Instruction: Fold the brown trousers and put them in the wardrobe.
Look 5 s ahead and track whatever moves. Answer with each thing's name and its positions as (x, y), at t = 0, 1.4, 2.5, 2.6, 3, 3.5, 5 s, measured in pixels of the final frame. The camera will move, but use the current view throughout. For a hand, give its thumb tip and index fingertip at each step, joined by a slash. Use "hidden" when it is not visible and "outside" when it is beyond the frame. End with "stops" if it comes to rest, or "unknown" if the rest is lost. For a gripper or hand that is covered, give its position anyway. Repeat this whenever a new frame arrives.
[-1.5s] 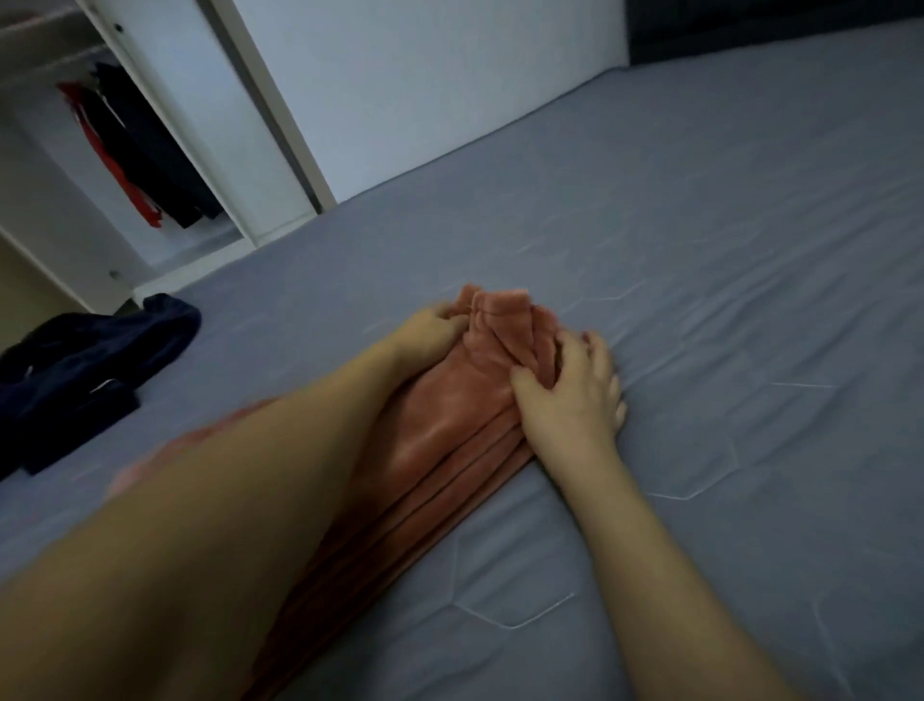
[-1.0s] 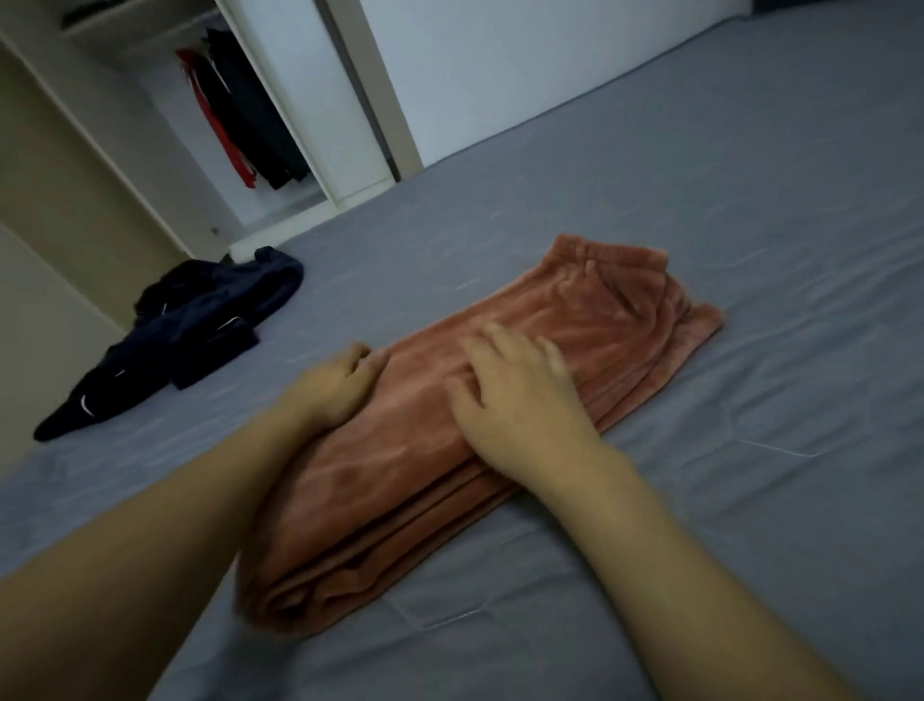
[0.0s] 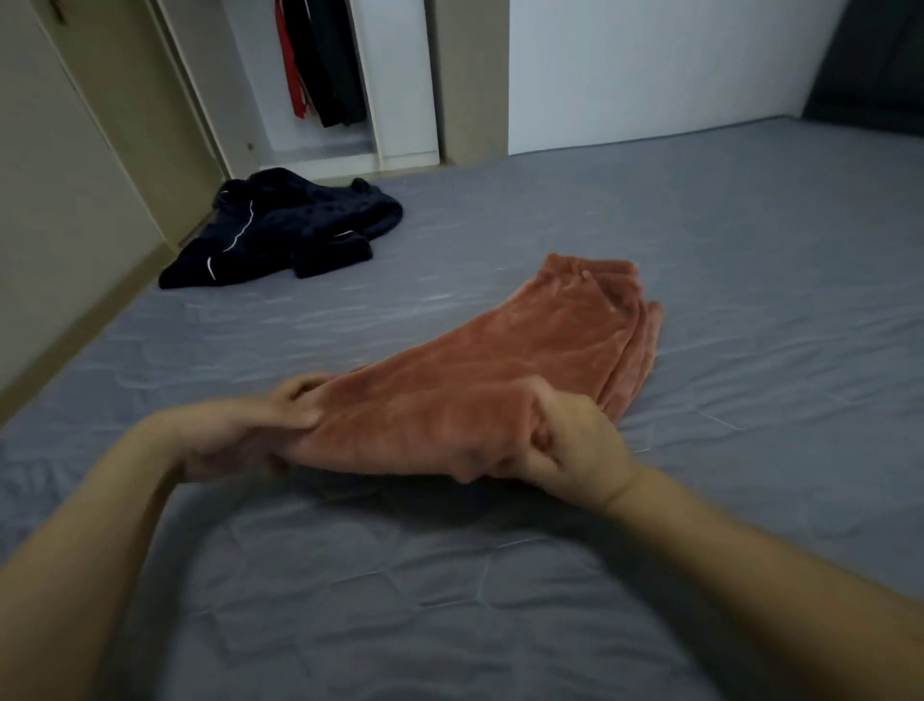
brown fleece trousers: (498, 383) (591, 323) hidden hidden hidden outside outside
left hand: (332, 418)/(350, 396) (546, 265)/(550, 290) unknown
right hand: (493, 434)/(501, 391) (657, 255)/(614, 283) unknown

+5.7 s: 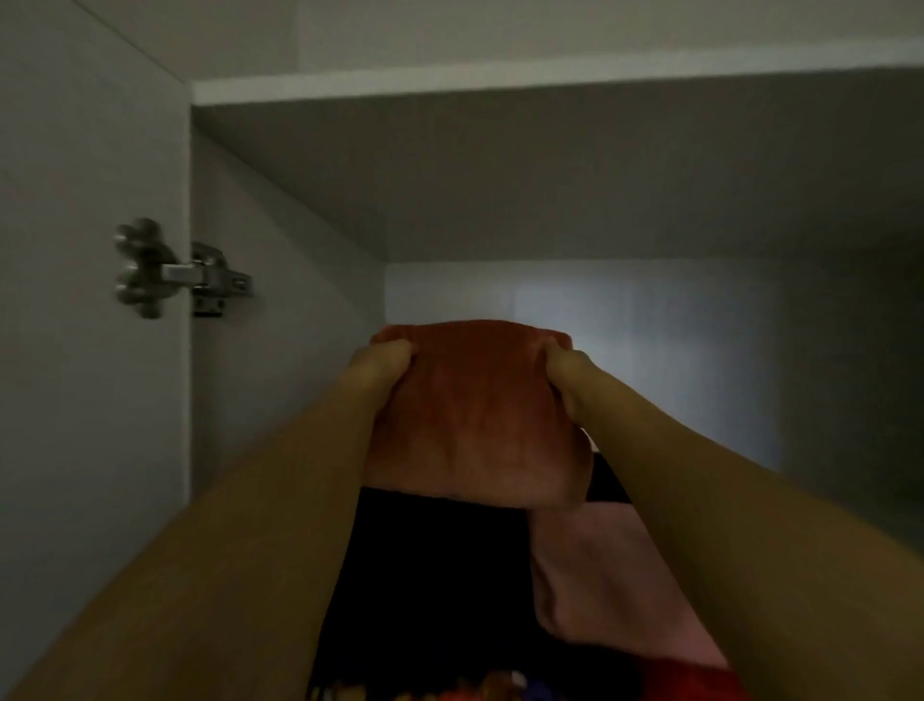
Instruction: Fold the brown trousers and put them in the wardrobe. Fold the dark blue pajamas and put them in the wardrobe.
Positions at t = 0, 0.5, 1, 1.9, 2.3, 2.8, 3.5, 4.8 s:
brown fleece trousers: (476, 415) (457, 448) (447, 465) (437, 460) hidden hidden hidden hidden

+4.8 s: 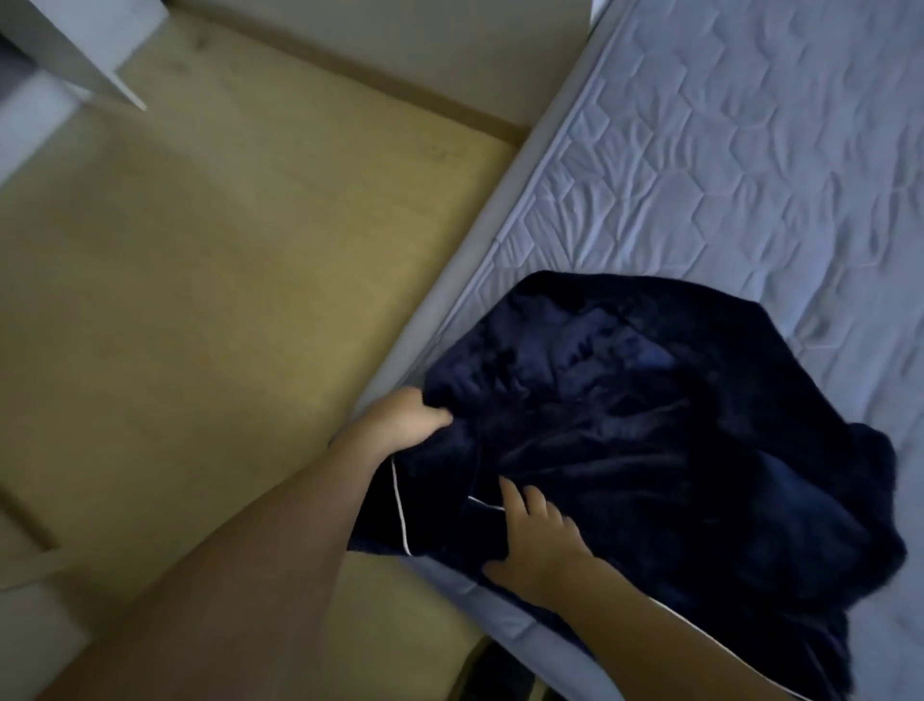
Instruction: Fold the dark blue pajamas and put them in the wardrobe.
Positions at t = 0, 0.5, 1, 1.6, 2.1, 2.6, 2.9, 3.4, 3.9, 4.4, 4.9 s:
dark blue pajama top: (635, 455) hidden outside (695, 535) (758, 585) hidden outside outside outside outside outside
right hand: (481, 560)/(503, 468) (706, 412)/(720, 387) outside (713, 484)/(688, 474) (848, 542)/(843, 548) outside outside outside outside outside outside

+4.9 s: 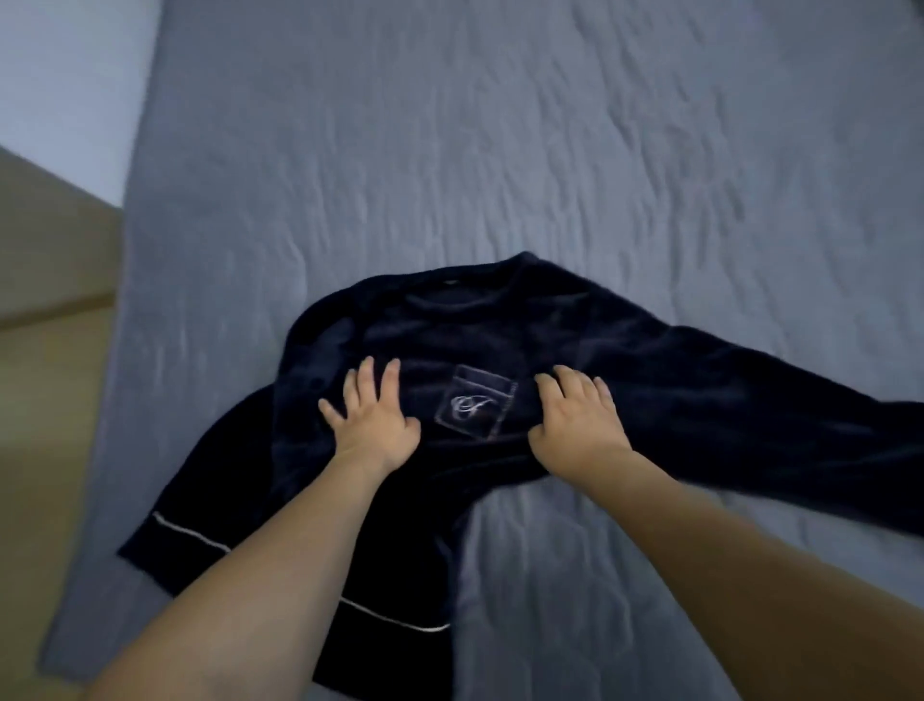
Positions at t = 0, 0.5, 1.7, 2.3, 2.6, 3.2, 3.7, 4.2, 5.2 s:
dark blue pajama top: (411, 463) (364, 469) (442, 370) (431, 336) (412, 346) (425, 377) (411, 399) (401, 411) (368, 397)
left hand: (411, 415)/(391, 358) (250, 450)/(260, 450) (359, 174)/(363, 157) (414, 192)/(401, 172) (464, 316)/(461, 273) (458, 326)/(445, 286) (488, 607)/(490, 572) (502, 642)/(501, 592) (168, 384)/(159, 422)
right hand: (539, 422)/(541, 369) (339, 401)/(347, 367) (547, 200)/(578, 183) (535, 212)/(563, 182) (536, 211)/(562, 181) (568, 363)/(568, 319) (556, 416)/(596, 395) (544, 451)/(555, 438) (286, 338)/(319, 303)

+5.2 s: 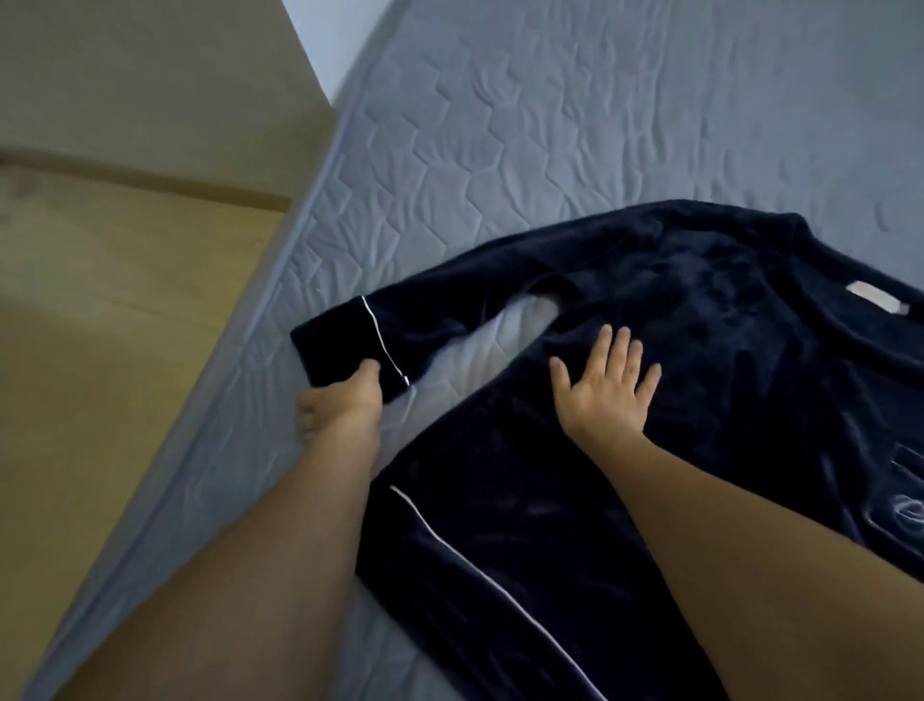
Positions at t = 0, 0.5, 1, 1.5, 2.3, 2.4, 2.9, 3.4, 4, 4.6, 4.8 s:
dark blue pajama top: (693, 506) (659, 443) (669, 433) (677, 454) (674, 445) (677, 450) (757, 507) (767, 531) (762, 525) (774, 492) (790, 493)
left hand: (375, 357)/(322, 395) (326, 262)/(347, 302) (358, 243)/(314, 252) (530, 260)/(512, 225) (410, 252)/(412, 249) (415, 258)/(412, 249) (647, 249)/(652, 224) (699, 318)/(678, 268) (625, 302)/(609, 282) (760, 296)/(737, 254) (789, 374)/(766, 323)
right hand: (559, 362)/(610, 332) (550, 384)/(600, 352) (550, 382)/(598, 350) (543, 398)/(555, 363) (546, 397)/(559, 358) (544, 395)/(557, 357) (892, 345)/(821, 330) outside (899, 411)/outside (877, 430)/(912, 385) (879, 430)/(911, 386)

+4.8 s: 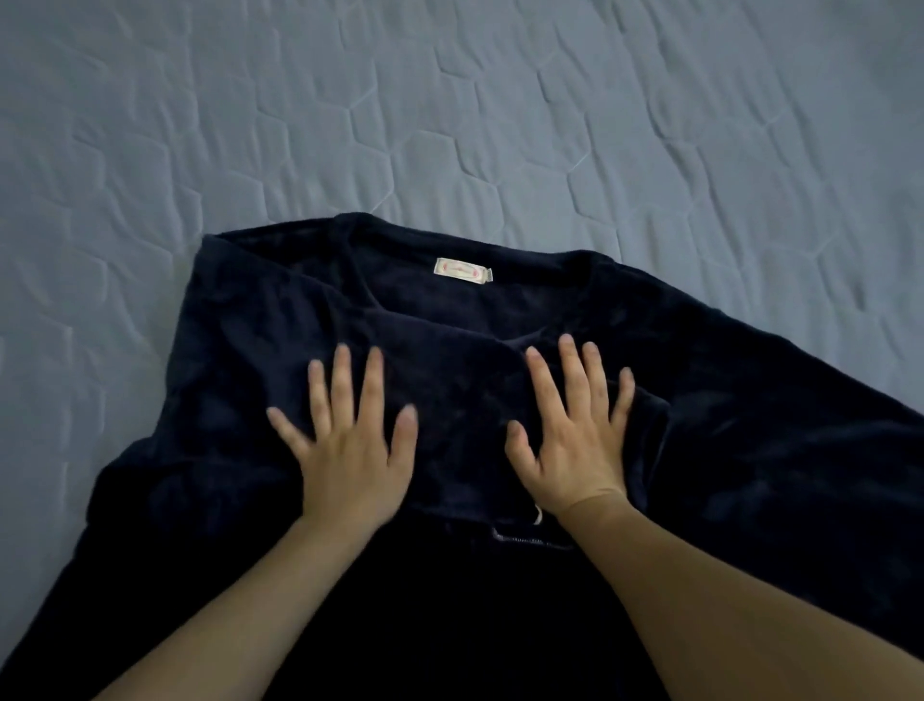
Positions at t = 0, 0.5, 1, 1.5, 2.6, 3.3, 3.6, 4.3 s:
dark blue pajama top: (426, 556) (415, 587) outside outside (416, 628) (418, 601) (429, 620) (423, 553)
left hand: (404, 403)/(371, 348) (402, 423)/(369, 366) (856, 630)/(812, 509) outside (190, 401)/(129, 399) (475, 492)/(463, 404) (456, 487)/(497, 446) (319, 357)/(256, 315)
right hand: (514, 420)/(536, 351) (662, 443)/(677, 370) outside outside (551, 475)/(622, 414) (627, 554)/(623, 497) (643, 560)/(651, 537) (518, 402)/(555, 344)

